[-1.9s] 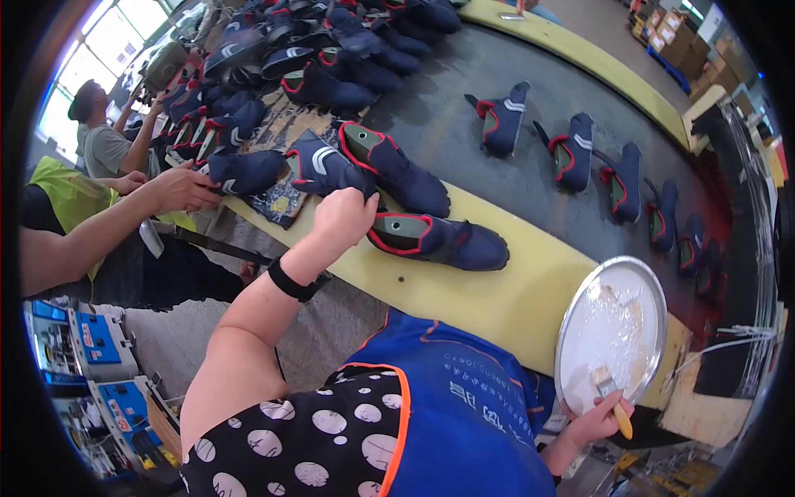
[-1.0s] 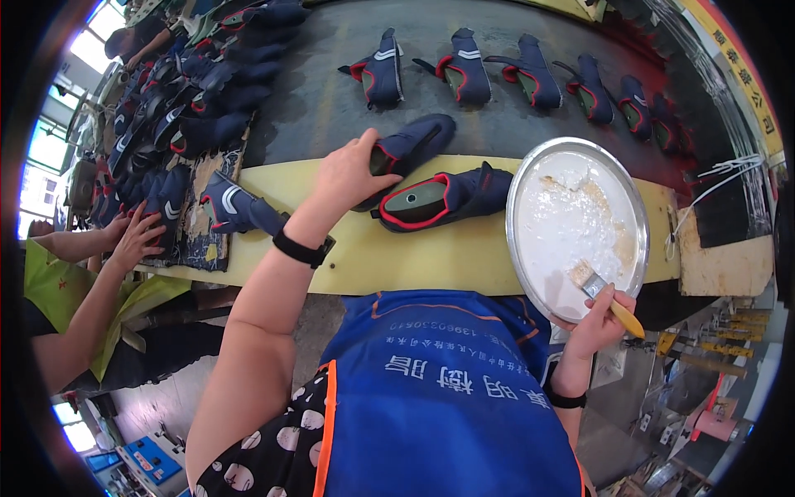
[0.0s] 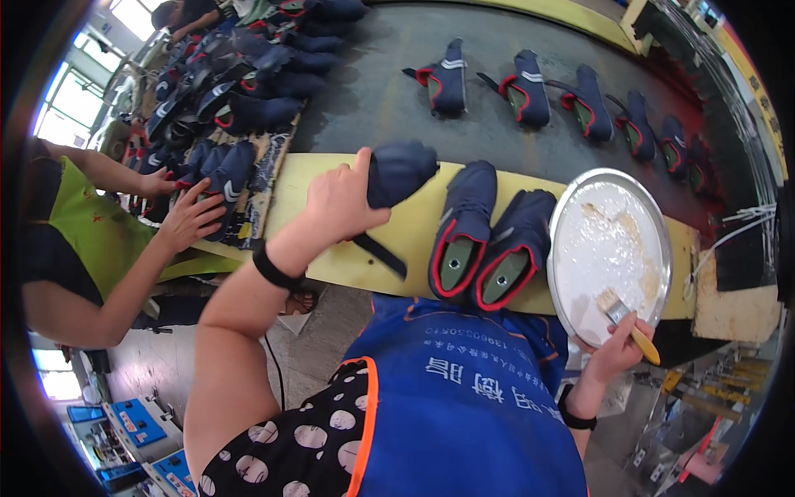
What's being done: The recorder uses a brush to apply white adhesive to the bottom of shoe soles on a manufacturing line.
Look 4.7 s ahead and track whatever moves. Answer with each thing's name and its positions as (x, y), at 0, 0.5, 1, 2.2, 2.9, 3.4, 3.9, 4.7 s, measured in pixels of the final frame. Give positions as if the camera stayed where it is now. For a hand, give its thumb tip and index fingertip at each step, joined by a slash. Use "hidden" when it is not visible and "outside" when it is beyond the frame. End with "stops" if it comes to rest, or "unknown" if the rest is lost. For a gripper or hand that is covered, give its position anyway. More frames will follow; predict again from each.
yellow-handled glue brush: (627, 326) (626, 326) (629, 326) (621, 326) (633, 319) (613, 279) (654, 322) (632, 325)
navy shoe with red trim: (515, 248) (515, 248) (480, 206) (498, 253) (508, 248) (523, 258) (574, 309) (586, 332)
navy shoe with red trim: (462, 230) (462, 230) (420, 194) (441, 206) stops
left hand: (376, 210)/(360, 147) (513, 291)/(526, 219) (468, 262)/(478, 210) (464, 285)/(438, 262) (467, 276)/(460, 224) (438, 323)/(484, 269) (494, 324)/(520, 264) (516, 331)/(531, 293)
right hand: (633, 316)/(628, 325) (632, 318)/(629, 326) (634, 317)/(631, 325) (624, 316)/(622, 324) (633, 312)/(634, 311) (604, 273)/(610, 273) (646, 306)/(655, 302) (618, 314)/(632, 309)

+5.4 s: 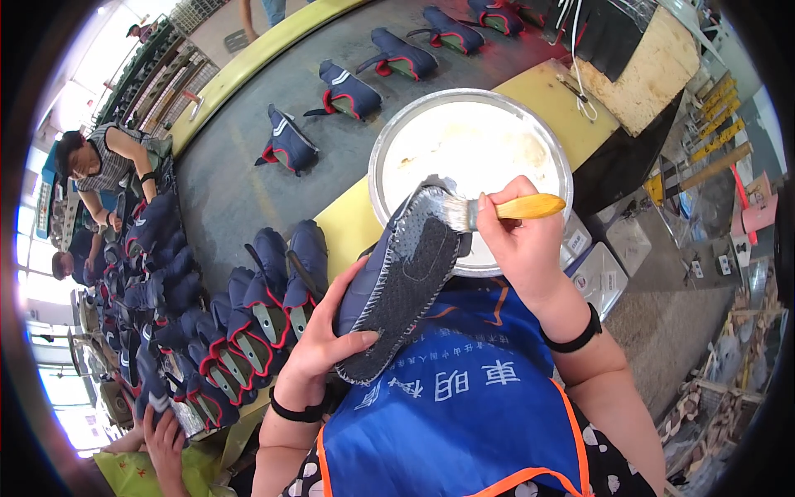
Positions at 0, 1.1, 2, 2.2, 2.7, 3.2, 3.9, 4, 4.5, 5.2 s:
yellow-handled glue brush: (499, 210) (483, 248) (541, 218) (541, 219) (533, 205) (552, 198) (546, 192) (545, 191) (540, 187) (553, 204)
navy shoe with red trim: (400, 280) (374, 263) (239, 171) (251, 175) (232, 196) (232, 196) (232, 196) (232, 196) (232, 196) (265, 157)
left hand: (376, 341)/(371, 263) (361, 321)/(347, 246) (250, 163)/(235, 179) (274, 178)/(239, 179) (236, 165)/(241, 174) (202, 427)/(128, 469) (248, 492)/outside (244, 488)/outside (247, 144)/(211, 120) (294, 158)/(269, 172)
right hand: (479, 200)/(493, 211) (458, 240)/(470, 247) (538, 210)/(540, 217) (537, 210)/(542, 214) (542, 199)/(548, 204) (549, 189)/(551, 200) (279, 486)/(99, 353) outside/(114, 351) (540, 179)/(551, 194) (551, 191)/(556, 204)

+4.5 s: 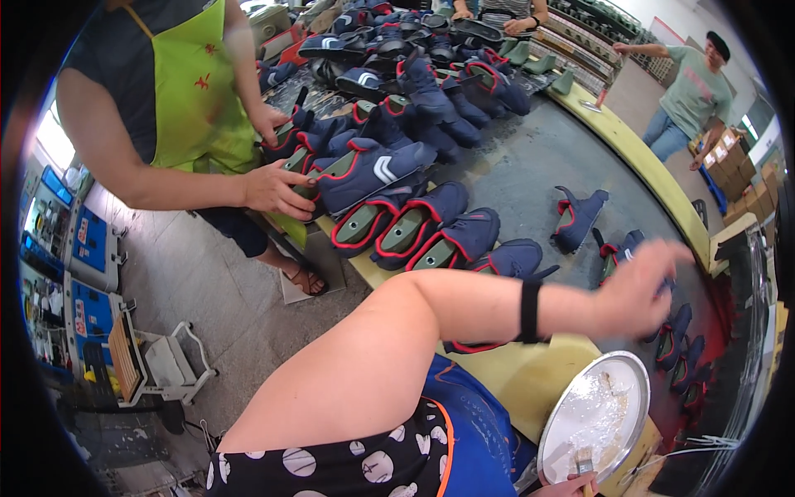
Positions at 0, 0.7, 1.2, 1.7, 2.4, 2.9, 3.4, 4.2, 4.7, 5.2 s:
yellow-handled glue brush: (585, 471) (575, 483) (571, 484) (561, 486) (552, 477) (555, 480) (560, 485) (566, 482) (573, 477) (577, 482)
navy shoe with red trim: (578, 220) (584, 221) (599, 228) (581, 231) (573, 236) (577, 238) (607, 247) stops
left hand: (658, 291)/(680, 258) (582, 248)/(564, 218) (587, 255)/(579, 220) (601, 214)/(578, 199) (605, 215)/(598, 202) (607, 215)/(607, 201) (584, 283)/(606, 304) (551, 290)/(565, 299) (621, 321)/(621, 318) (513, 368)/(530, 358)
right hand: (593, 471)/(578, 478) (583, 479)/(575, 485) (579, 481)/(571, 485) (568, 482)/(556, 488) (558, 483)/(553, 487) (560, 482)/(556, 486) (564, 482)/(561, 487) (571, 480)/(566, 483) (582, 475)/(573, 478) (586, 477)/(578, 480)

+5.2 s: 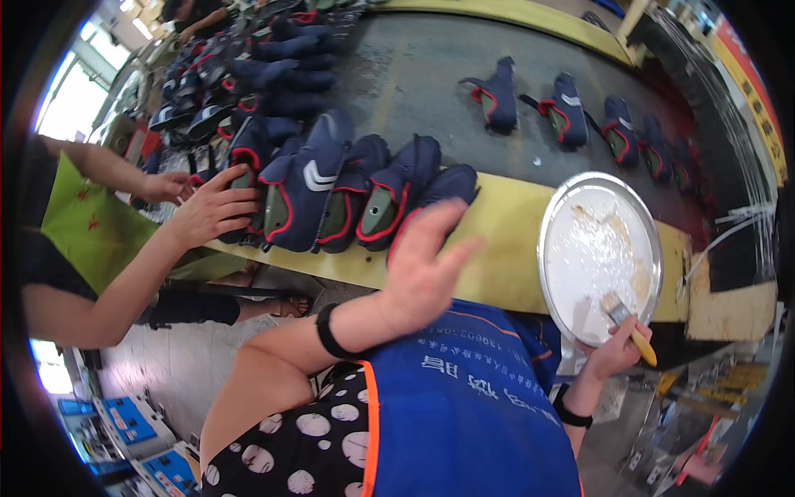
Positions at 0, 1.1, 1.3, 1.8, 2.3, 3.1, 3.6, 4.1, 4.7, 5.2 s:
yellow-handled glue brush: (629, 328) (628, 329) (633, 327) (617, 287) (650, 293) (630, 301) (638, 296) (638, 300) (633, 292) (616, 315)
navy shoe with red trim: (437, 205) (455, 222) (465, 221) (498, 258) (530, 276) (534, 299) (529, 293) (537, 280) (532, 275) (535, 266)
left hand: (461, 261)/(466, 242) (449, 274)/(420, 199) (450, 266)/(434, 194) (459, 286)/(472, 228) (496, 287)/(513, 239) (502, 297)/(525, 274) (489, 309)/(516, 256) (497, 306)/(520, 244) (491, 301)/(517, 238) (501, 296)/(524, 235)
right hand: (634, 318)/(629, 325) (631, 320)/(628, 326) (638, 320)/(634, 325) (609, 280)/(616, 281) (642, 279)/(647, 279) (617, 292)/(625, 292) (632, 283)/(634, 291) (634, 281)/(632, 295) (628, 271)/(630, 285) (611, 300)/(612, 311)

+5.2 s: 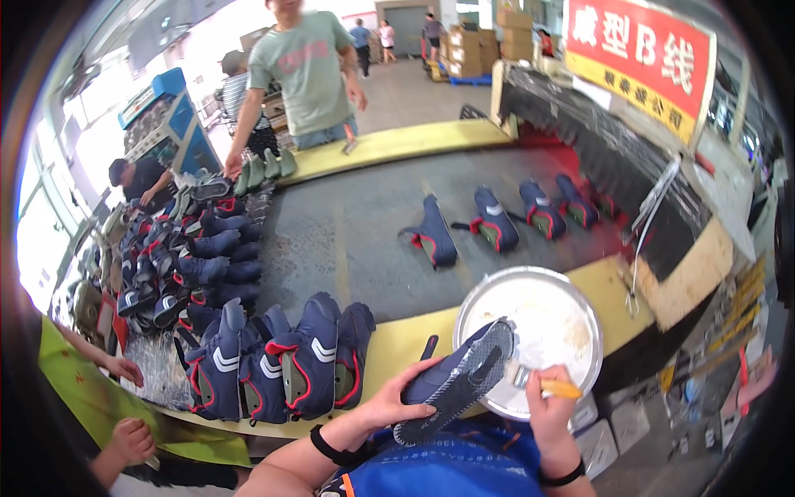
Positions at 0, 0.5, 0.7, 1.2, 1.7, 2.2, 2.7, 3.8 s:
yellow-handled glue brush: (543, 381) (577, 373) (577, 374) (573, 382) (577, 382) (585, 373) (597, 363) (598, 357)
navy shoe with red trim: (456, 379) (400, 292) (390, 251) (383, 244) (385, 239) (404, 230) stops
navy shoe with white chevrons: (220, 360) (220, 360) (220, 360) (220, 360) (220, 360) (224, 358) (228, 355) (405, 365)
left hand: (435, 412)/(440, 359) (385, 308)/(417, 305) (385, 247)/(399, 258) (397, 243)/(370, 246) (390, 251)/(384, 243) (332, 243)/(325, 213) (241, 406)/(203, 350) (385, 405)/(400, 373)
right hand: (532, 373)/(538, 381) (573, 365)/(578, 370) (575, 368)/(578, 373) (570, 375)/(575, 379) (578, 376)/(580, 382) (586, 364)/(587, 371) (598, 355)/(595, 363) (592, 349)/(597, 345)

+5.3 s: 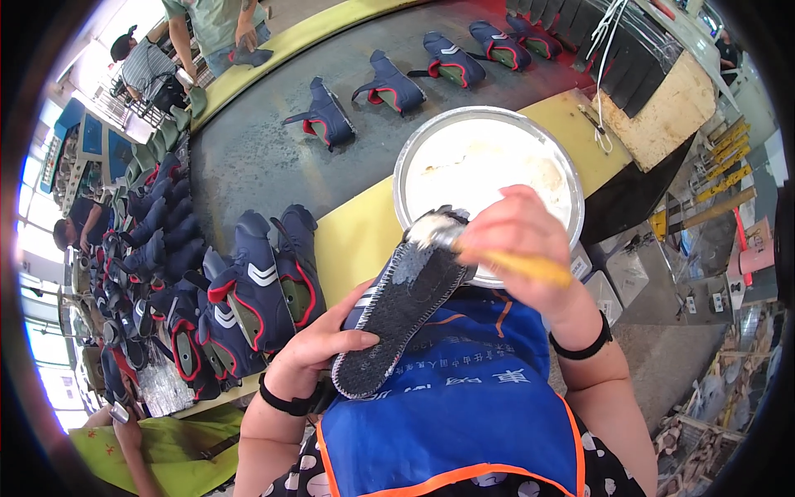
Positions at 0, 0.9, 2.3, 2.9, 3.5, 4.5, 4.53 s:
yellow-handled glue brush: (487, 252) (500, 223) (547, 224) (540, 241) (546, 251) (544, 231) (544, 231)
navy shoe with white chevrons: (400, 304) (399, 282) (314, 229) (282, 132) (298, 140) (276, 135) (276, 135)
left hand: (374, 341)/(391, 283) (377, 340)/(380, 269) (268, 240)/(342, 221) (292, 120)/(282, 129) (314, 137)/(275, 139) (360, 202)/(359, 190) (343, 212)/(343, 202)
right hand: (468, 255)/(468, 244) (475, 215)/(487, 220) (537, 214)/(543, 219) (532, 236)/(540, 236) (539, 248)/(546, 246) (540, 225)/(546, 228) (540, 225)/(546, 228)

